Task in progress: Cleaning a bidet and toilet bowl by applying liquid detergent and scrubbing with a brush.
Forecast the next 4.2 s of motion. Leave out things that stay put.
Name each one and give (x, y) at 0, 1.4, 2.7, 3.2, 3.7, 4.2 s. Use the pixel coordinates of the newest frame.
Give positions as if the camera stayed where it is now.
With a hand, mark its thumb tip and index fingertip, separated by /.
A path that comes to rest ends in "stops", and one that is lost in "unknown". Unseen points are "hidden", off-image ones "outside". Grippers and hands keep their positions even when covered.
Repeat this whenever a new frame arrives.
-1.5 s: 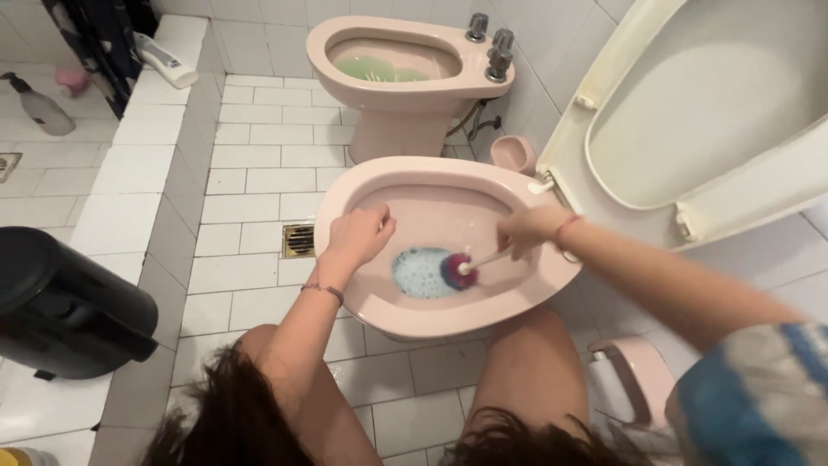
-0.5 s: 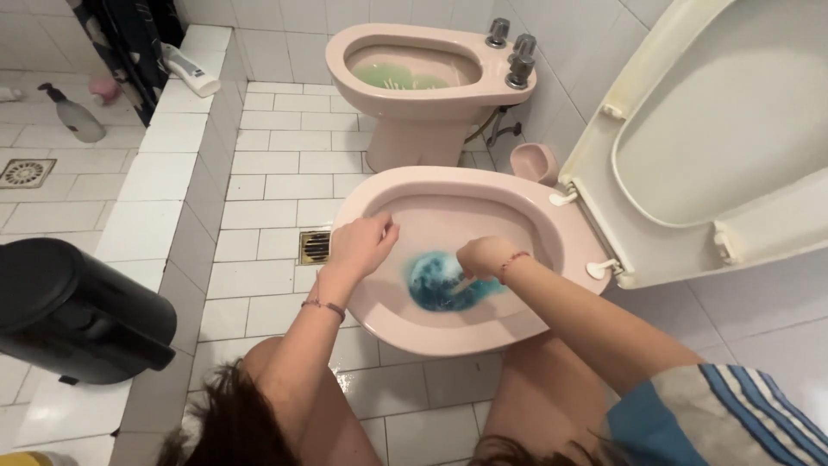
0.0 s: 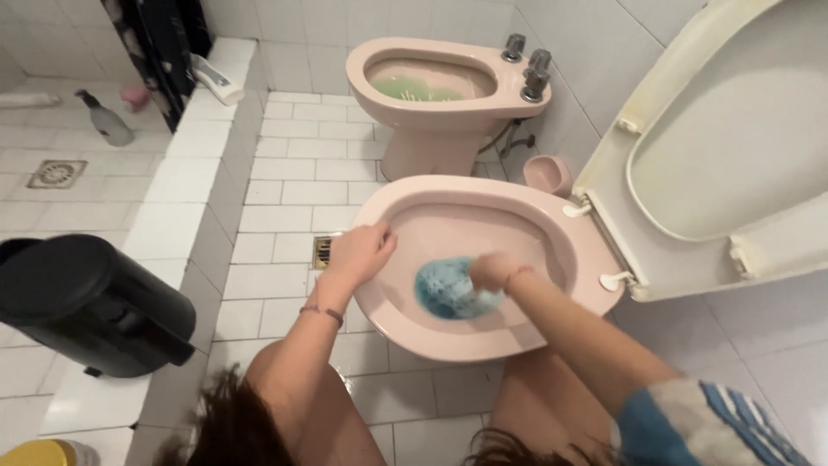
toilet brush with white handle and pink-purple bristles: (468, 290) (444, 273) (524, 276) (469, 297) (478, 294) (471, 301)
left hand: (395, 238)/(387, 245) (408, 237)/(399, 247) (412, 237)/(404, 246) (401, 238)/(395, 248) (410, 252)/(401, 259) (429, 259)/(419, 267)
right hand: (491, 294)/(479, 290) (482, 277)/(466, 267) (558, 271)/(550, 268) (517, 306)/(498, 302) (509, 297)/(493, 290) (501, 303)/(476, 296)

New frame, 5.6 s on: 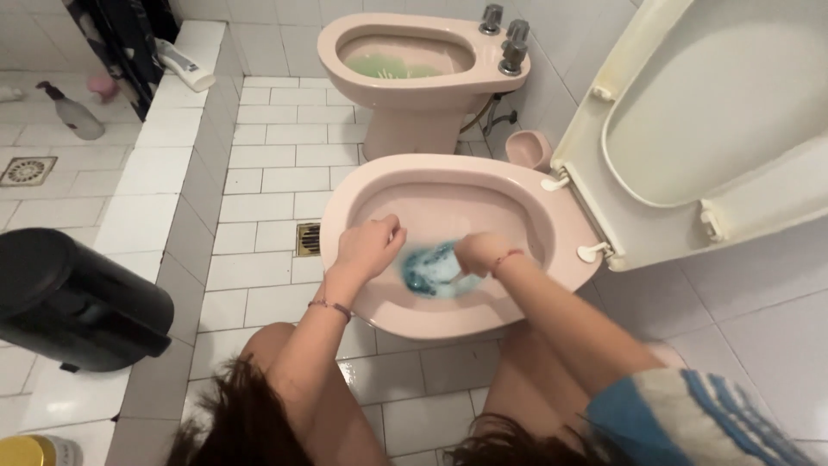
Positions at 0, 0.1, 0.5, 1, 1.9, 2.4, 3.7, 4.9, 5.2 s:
toilet brush with white handle and pink-purple bristles: (457, 276) (458, 275) (447, 258) (430, 231) (458, 211) (461, 199) (476, 61) outside outside
left hand: (403, 233)/(395, 242) (405, 231)/(396, 241) (399, 231)/(392, 239) (410, 227)/(400, 235) (476, 247)/(469, 246) (467, 221)/(468, 240) (392, 177)/(408, 188) (547, 17)/(560, 48) outside
right hand: (481, 283)/(467, 278) (480, 271)/(471, 268) (472, 269)/(468, 267) (478, 234)/(459, 225) (488, 263)/(482, 239) (673, 86)/(635, 88) (485, 25)/(485, 59) outside outside

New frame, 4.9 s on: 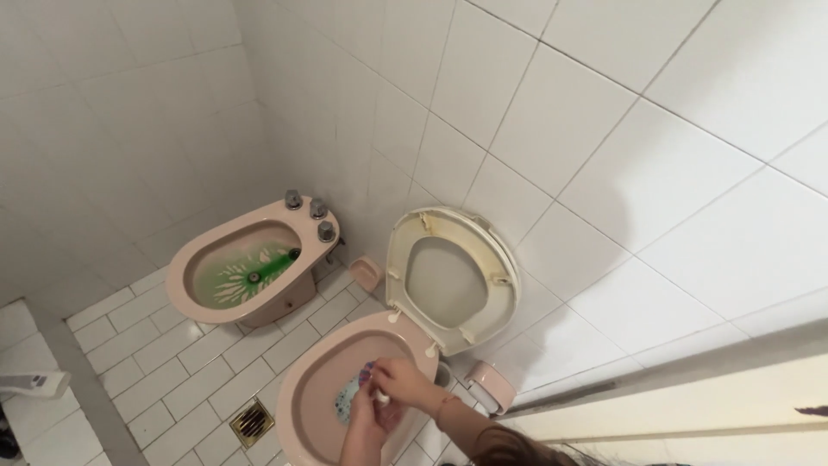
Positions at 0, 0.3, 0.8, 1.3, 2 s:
toilet brush with white handle and pink-purple bristles: (375, 384) (392, 360) (392, 330) (390, 311) (402, 248)
left hand: (372, 375)/(382, 376) (381, 346)/(398, 343) (400, 327)/(389, 322) (394, 291)/(396, 292) (415, 243)/(417, 232)
right hand: (374, 370)/(379, 384) (397, 327)/(381, 347) (399, 286)/(386, 304) (398, 261)/(389, 272) (410, 219)/(409, 206)

